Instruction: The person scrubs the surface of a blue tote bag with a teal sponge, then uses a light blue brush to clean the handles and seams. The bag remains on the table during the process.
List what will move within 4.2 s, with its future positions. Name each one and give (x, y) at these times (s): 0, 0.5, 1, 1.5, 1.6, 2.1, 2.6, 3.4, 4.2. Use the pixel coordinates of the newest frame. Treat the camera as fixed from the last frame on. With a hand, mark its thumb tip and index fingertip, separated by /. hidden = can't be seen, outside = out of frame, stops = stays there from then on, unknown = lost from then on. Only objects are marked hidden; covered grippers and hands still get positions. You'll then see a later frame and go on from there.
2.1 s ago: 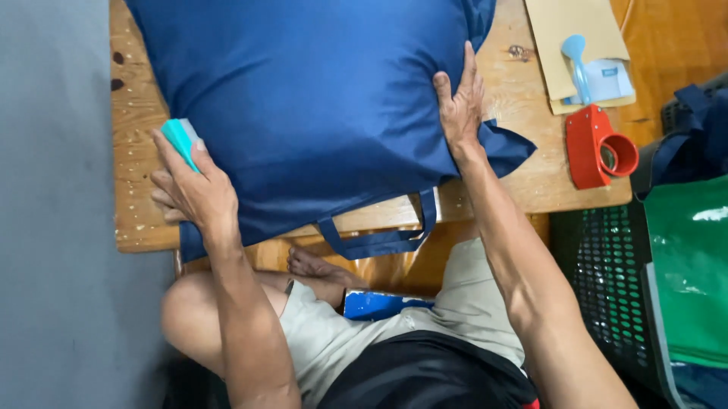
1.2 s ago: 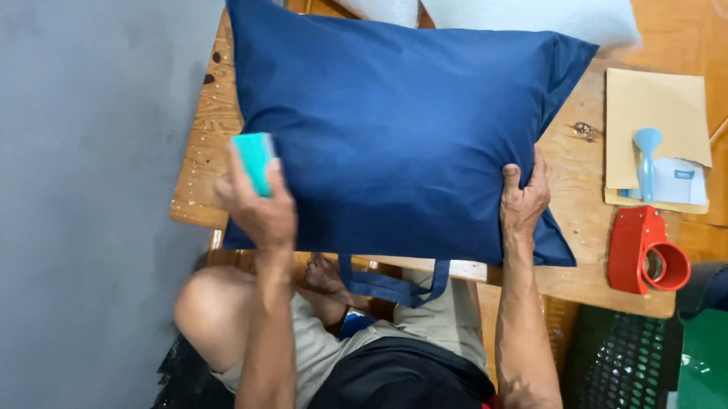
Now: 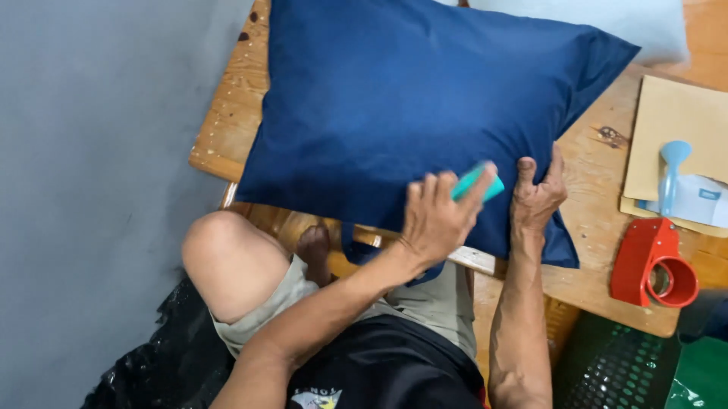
teal scrubbing sponge: (478, 185) (245, 116) (472, 96) (263, 42) (303, 16) (378, 10) outside outside outside
left hand: (464, 193)/(461, 169) (255, 119)/(236, 110) (471, 122)/(463, 78) (273, 47)/(258, 37) (322, 33)/(287, 3) (392, 37)/outside (415, 9)/outside outside outside

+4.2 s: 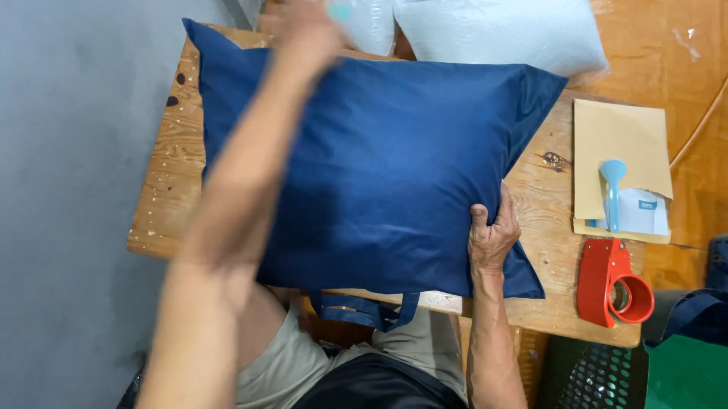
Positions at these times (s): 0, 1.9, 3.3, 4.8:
blue tote bag: (364, 173) (349, 172) (349, 169) (356, 165)
teal scrubbing sponge: (339, 11) hidden hidden (172, 165)
left hand: (331, 44)/(326, 9) outside unknown
right hand: (476, 208)/(502, 183) (487, 110)/(507, 81) (465, 74)/(469, 86) (462, 74)/(467, 89)

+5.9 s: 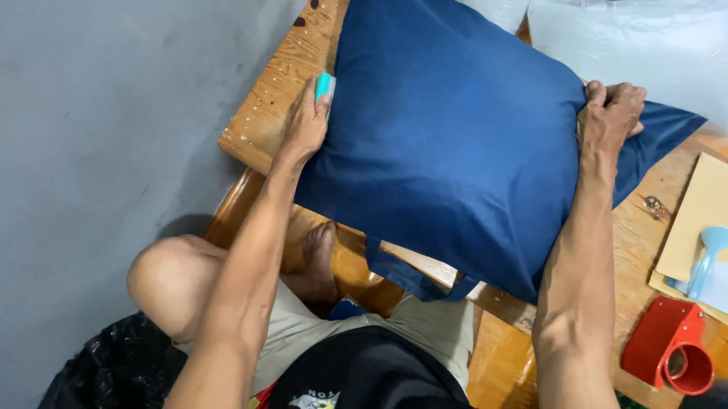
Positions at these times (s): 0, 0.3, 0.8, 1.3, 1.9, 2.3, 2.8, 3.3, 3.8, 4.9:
blue tote bag: (455, 139) (451, 138) (450, 142) (447, 146) (459, 152) (460, 149) (462, 137) (455, 133) (460, 134) (477, 139)
teal scrubbing sponge: (324, 87) (297, 85) (236, 162) (237, 160) (434, 149) (431, 11) (657, 106) outside outside outside
left hand: (324, 94)/(313, 75) (303, 101)/(281, 79) (249, 171)/(217, 154) (252, 167)/(216, 148) (427, 146)/(401, 54) (441, 117)/(431, 52) (453, 108)/(420, 41) (474, 109)/(443, 41) (474, 111)/(452, 44) (474, 106)/(449, 40)
right hand: (603, 83)/(602, 99) (602, 84)/(602, 103) (602, 83)/(604, 104) (609, 79)/(612, 92) (455, 172)/(440, 129) (438, 53)/(449, 14) (645, 133)/(661, 117) (489, 40)/(480, 1) (445, 4)/(440, 6) (687, 131)/(715, 110)

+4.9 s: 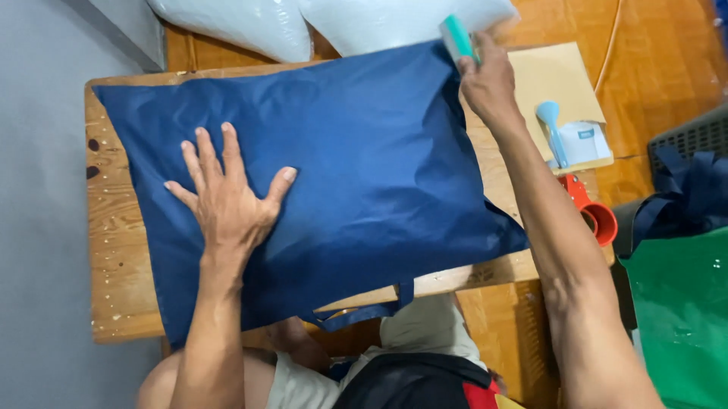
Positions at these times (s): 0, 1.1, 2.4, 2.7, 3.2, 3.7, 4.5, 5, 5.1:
blue tote bag: (313, 187) (301, 175) (335, 181) (330, 188) (326, 199) (334, 213) (331, 225) (334, 237) (338, 237)
teal scrubbing sponge: (458, 41) (417, 261) (540, 133) (530, 151) stops
light blue brush: (552, 128) (552, 128) hidden (552, 119) (476, 216) (463, 276) (477, 309) (401, 256) (397, 245)
left hand: (284, 169)/(222, 126) (162, 190)/(153, 198) (267, 227)/(236, 217) (392, 283)/(387, 280) (396, 272)/(389, 264) (402, 266)/(396, 252) (400, 299)/(395, 294) (392, 290)/(376, 281) (371, 262)/(339, 256)
right hand: (467, 65)/(474, 36) (418, 266)/(428, 234) (534, 118)/(552, 109) (551, 133)/(558, 128) (494, 228)/(488, 214) (455, 292)/(456, 271) (473, 321)/(463, 300) (411, 263)/(402, 253) (408, 253)/(399, 241)

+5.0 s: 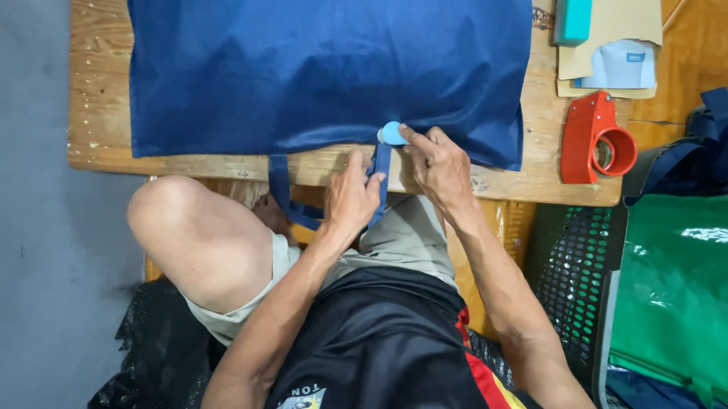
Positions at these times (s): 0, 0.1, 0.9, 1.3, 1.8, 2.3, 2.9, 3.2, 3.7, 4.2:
blue tote bag: (328, 59) (331, 34) (331, 34) (330, 30) (330, 33) (325, 37) (326, 46) (326, 44) (330, 36) (333, 35)
light blue brush: (398, 135) (397, 123) (400, 96) (389, 144) (393, 114) (356, 177) (369, 142) (384, 125) (370, 155) (377, 139)
left hand: (381, 173)/(367, 162) (365, 131)/(331, 113) (345, 77)/(287, 34) (375, 158)/(358, 142) (363, 101)/(380, 108) (371, 116)/(382, 106) (376, 113)/(379, 97) (380, 106)/(378, 95) (380, 125)/(378, 106) (379, 109)/(379, 96)
right hand: (407, 145)/(399, 132) (406, 134)/(399, 119) (407, 110)/(401, 90) (396, 148)/(392, 138) (403, 126)/(393, 118) (367, 180)/(356, 170) (388, 156)/(374, 141) (392, 150)/(382, 128) (379, 167)/(371, 156) (386, 155)/(378, 146)

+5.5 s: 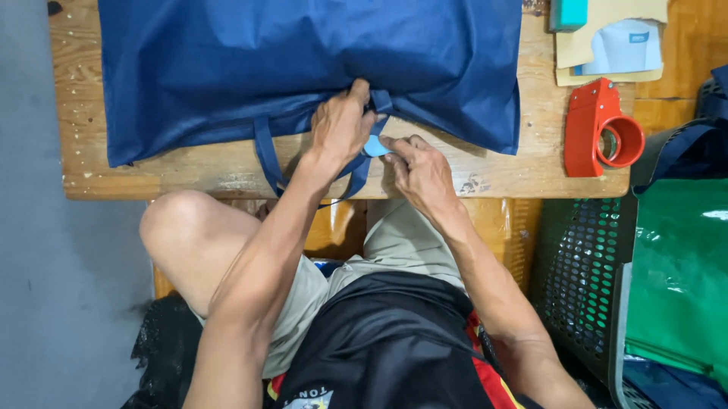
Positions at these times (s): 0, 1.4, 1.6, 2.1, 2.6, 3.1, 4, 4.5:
blue tote bag: (309, 55) (314, 62) (316, 61) (312, 61) (318, 69) stops
light blue brush: (379, 147) (337, 178) (373, 133) (373, 133) (348, 142) (283, 181) (353, 144) (368, 148)
left hand: (372, 113)/(366, 100) (314, 181)/(316, 173) (315, 181)/(315, 173) (294, 186)/(296, 177) (278, 177)/(278, 171) stops
right hand: (387, 154)/(381, 144) (353, 185)/(343, 173) (388, 148)/(381, 141) (387, 143)/(386, 138) (358, 162)/(354, 142) (304, 202)/(288, 171) (367, 178)/(346, 152) (385, 171)/(367, 150)

